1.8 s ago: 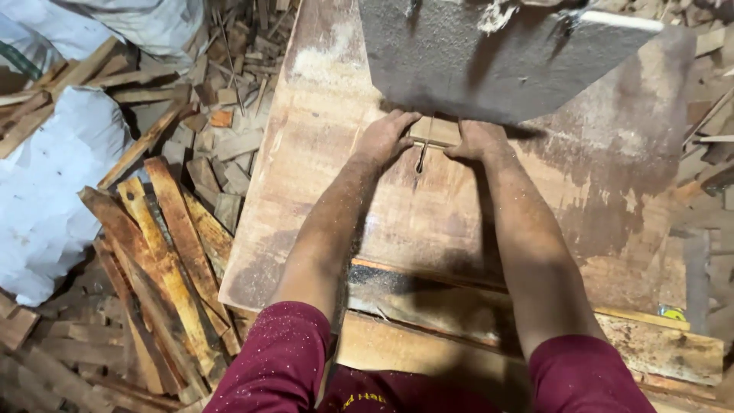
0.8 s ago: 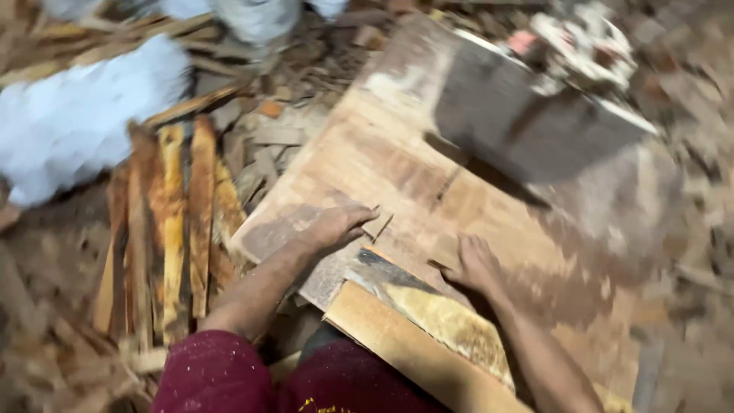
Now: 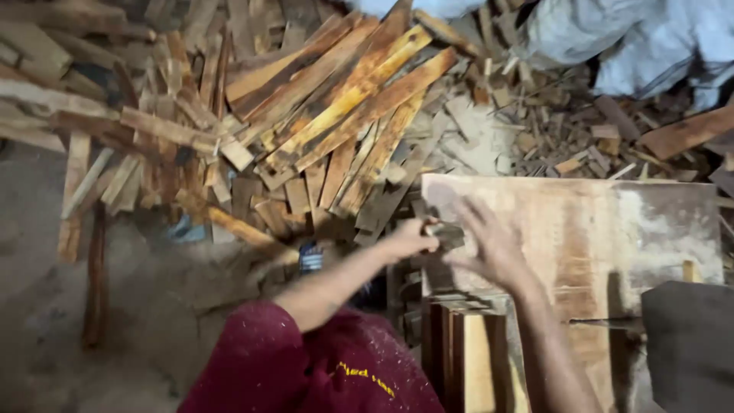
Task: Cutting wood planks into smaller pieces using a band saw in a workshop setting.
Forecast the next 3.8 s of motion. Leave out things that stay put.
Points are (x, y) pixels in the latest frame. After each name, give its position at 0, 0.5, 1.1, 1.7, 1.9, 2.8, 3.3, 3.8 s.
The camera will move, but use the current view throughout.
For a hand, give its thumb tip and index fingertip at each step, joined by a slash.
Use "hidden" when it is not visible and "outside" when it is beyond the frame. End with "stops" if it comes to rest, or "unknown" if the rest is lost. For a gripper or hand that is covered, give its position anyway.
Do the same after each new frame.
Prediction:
orange-stained wood plank: hidden (330, 46) (330, 46) (330, 46) (330, 46) (330, 46) (330, 46) (361, 45)
yellow wood plank: (350, 94) (350, 94) (350, 94) (363, 125) (371, 119) (421, 129) (424, 157) (416, 174)
mottled yellow-brown plank: (384, 149) (384, 149) (384, 149) (414, 131) (428, 120) (420, 132) (410, 151) (417, 184)
left hand: (442, 243)/(444, 225) (368, 237)/(376, 229) (303, 199)/(297, 198) (328, 215)/(326, 211) (352, 202)/(348, 194) (377, 242)/(372, 223) (340, 159)/(334, 161) (355, 227)/(359, 229)
right hand: (446, 254)/(458, 193) (549, 152)/(538, 137) (385, 212)/(403, 212) (369, 210)/(379, 218) (379, 194)/(379, 202) (412, 246)/(392, 244) (396, 250)/(395, 251) (390, 265)/(395, 271)

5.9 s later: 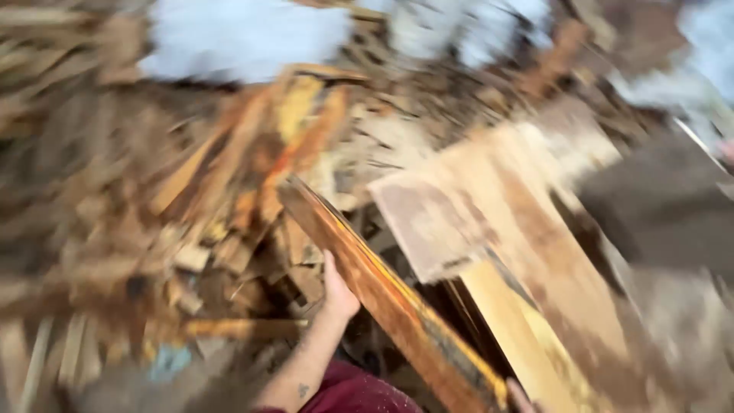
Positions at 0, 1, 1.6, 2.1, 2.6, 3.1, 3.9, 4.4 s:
orange-stained wood plank: (384, 304) (592, 245) (563, 259) (579, 257) (575, 253) (574, 256) (548, 232) (527, 220)
yellow wood plank: (401, 287) (578, 241) hidden hidden hidden hidden hidden hidden
mottled yellow-brown plank: (407, 281) (582, 240) hidden hidden hidden hidden hidden hidden
left hand: (326, 252)/(354, 244) (536, 231)/(562, 198) (523, 234)/(528, 224) (528, 250)/(557, 229) (528, 249)/(562, 230) (528, 256)/(562, 235) (506, 230)/(541, 211) (510, 247)/(548, 223)
right hand: (529, 404)/(528, 384) (626, 357)/(651, 333) (605, 372)/(608, 352) (624, 391)/(617, 400) (616, 387)/(608, 392) (642, 381)/(624, 388) (590, 337)/(599, 346) (612, 325)/(614, 320)

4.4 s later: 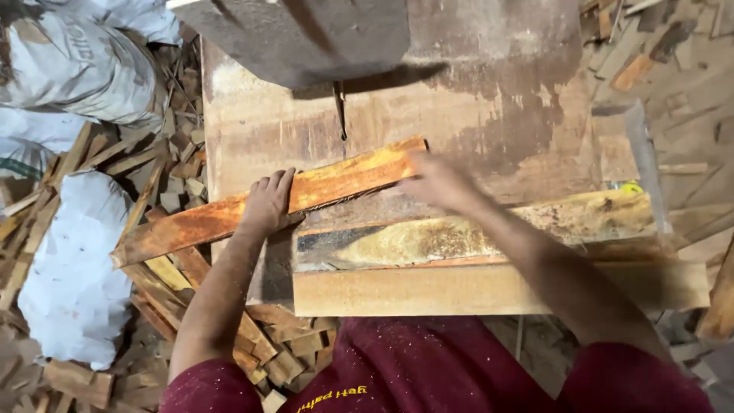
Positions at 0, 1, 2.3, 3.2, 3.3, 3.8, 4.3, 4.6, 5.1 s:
orange-stained wood plank: (275, 200) (238, 213) (239, 141) (224, 116) (219, 119) (261, 218) (286, 222) (290, 214) (302, 215)
left hand: (304, 221)/(290, 167) (247, 236)/(229, 188) (248, 169)/(235, 118) (231, 148)/(217, 92) (230, 149)/(213, 92) (276, 240)/(264, 192) (295, 243)/(282, 197) (294, 242)/(276, 194) (291, 241)/(272, 198)
right hand: (400, 182)/(408, 155) (302, 194)/(289, 171) (309, 153)/(296, 106) (298, 127)/(281, 72) (296, 130)/(281, 81) (333, 227)/(322, 183) (433, 182)/(436, 156) (455, 187)/(446, 177) (424, 210)/(424, 177)

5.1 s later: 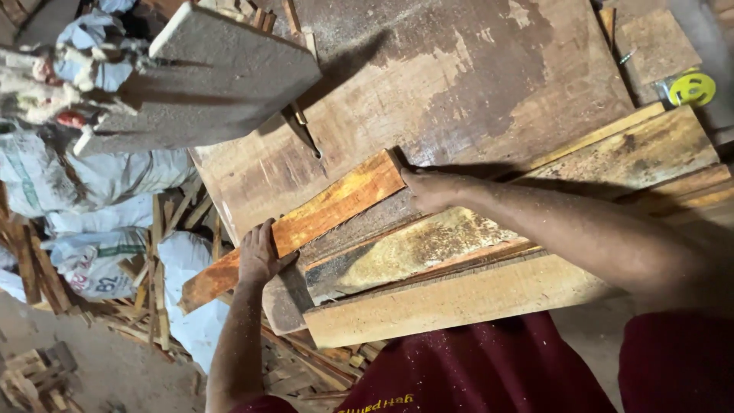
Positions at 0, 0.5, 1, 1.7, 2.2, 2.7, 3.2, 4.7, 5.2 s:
orange-stained wood plank: (292, 229) (290, 236) (274, 256) (274, 256) (178, 281) (286, 245) (281, 244) (302, 251) (377, 220)
smooth pale wood plank: (522, 287) (522, 287) (505, 297) (312, 231) (326, 209) (329, 207) (326, 210) (345, 214) (433, 172)
left hand: (296, 254)/(271, 217) (294, 260)/(268, 218) (373, 350)/(360, 287) (232, 289)/(215, 253) (246, 264)/(229, 235) (263, 262)/(242, 224) (227, 276)/(201, 239) (233, 287)/(214, 254) (292, 252)/(272, 222)
right hand: (409, 204)/(410, 166) (421, 191)/(417, 160) (731, 279)/outside (421, 183)/(423, 166) (422, 171)/(444, 154) (443, 167)/(479, 130) (438, 171)/(477, 154) (468, 158)/(491, 142) (600, 98)/(629, 90)

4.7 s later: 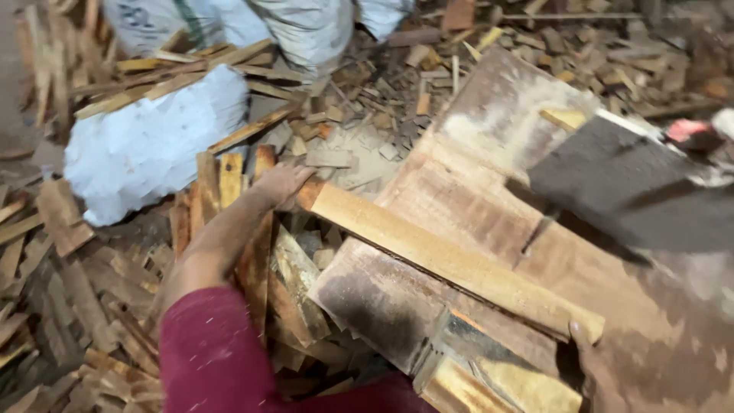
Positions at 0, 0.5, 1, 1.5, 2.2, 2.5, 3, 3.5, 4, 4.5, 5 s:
orange-stained wood plank: (419, 262) (516, 312) (542, 334) (546, 335) (535, 331) (533, 327) (538, 331) (534, 330) (572, 342) (584, 319) (590, 314)
smooth pale wood plank: (456, 262) (563, 314) (578, 330) (582, 331) (576, 326) (574, 323) (586, 337) (594, 341) (635, 352) (651, 339) (653, 330)
left hand: (297, 209)/(315, 167) (396, 247)/(412, 212) (438, 279)/(457, 235) (439, 277)/(458, 235) (435, 275)/(455, 234) (436, 272)/(455, 232) (438, 272)/(460, 234) (411, 256)/(423, 217) (451, 273)/(460, 235) (468, 259)/(477, 221) (471, 249)/(479, 209)
right hand: (578, 323)/(593, 326) (697, 383)/(698, 387) (710, 408)/outside (709, 405)/(723, 411) (703, 406)/(709, 402) (699, 400)/outside (514, 327)/(554, 284) (503, 313)/(535, 275) (549, 327)/(580, 291) (563, 315)/(597, 277) (566, 307)/(600, 267)

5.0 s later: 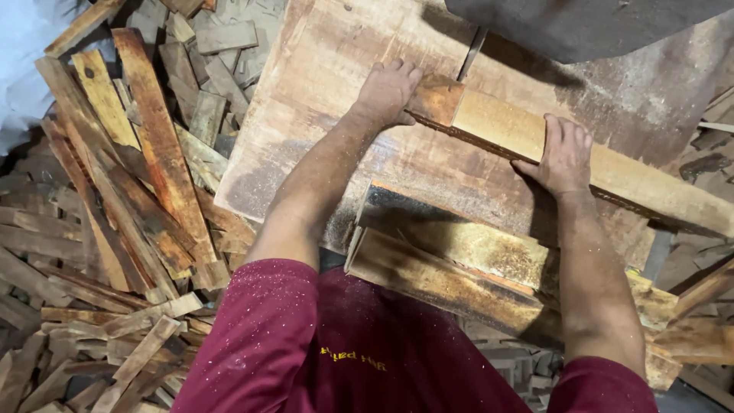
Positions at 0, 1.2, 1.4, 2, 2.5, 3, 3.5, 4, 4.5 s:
orange-stained wood plank: (539, 166) (545, 123) (545, 114) (549, 106) (548, 100) (547, 93) (554, 90) (556, 86) (558, 68)
smooth pale wood plank: (599, 169) (598, 116) (599, 109) (598, 97) (596, 90) (595, 83) (595, 80) (594, 77) (617, 91)
left hand: (412, 125)/(414, 74) (419, 83)/(428, 25) (419, 72)/(429, 14) (420, 61)/(428, 0) (421, 52)/outside (423, 37)/outside (422, 18)/outside (422, 30)/outside (423, 22)/outside
right hand: (515, 166)/(548, 115) (525, 124)/(563, 72) (525, 115)/(564, 64) (525, 104)/(565, 51) (526, 98)/(564, 48) (525, 91)/(565, 37) (524, 88)/(566, 33) (525, 85)/(567, 30) (535, 68)/(573, 28)

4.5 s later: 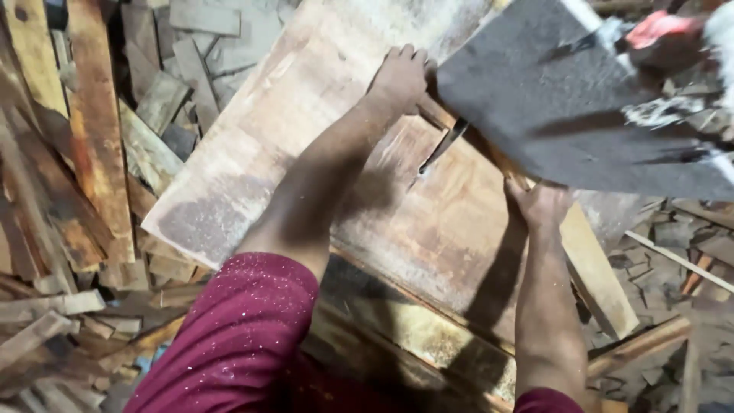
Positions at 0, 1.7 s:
orange-stained wood plank: (528, 189) (495, 280)
smooth pale wood plank: (568, 224) (508, 260)
right hand: (507, 175)/(547, 153) (588, 281)/(588, 288)

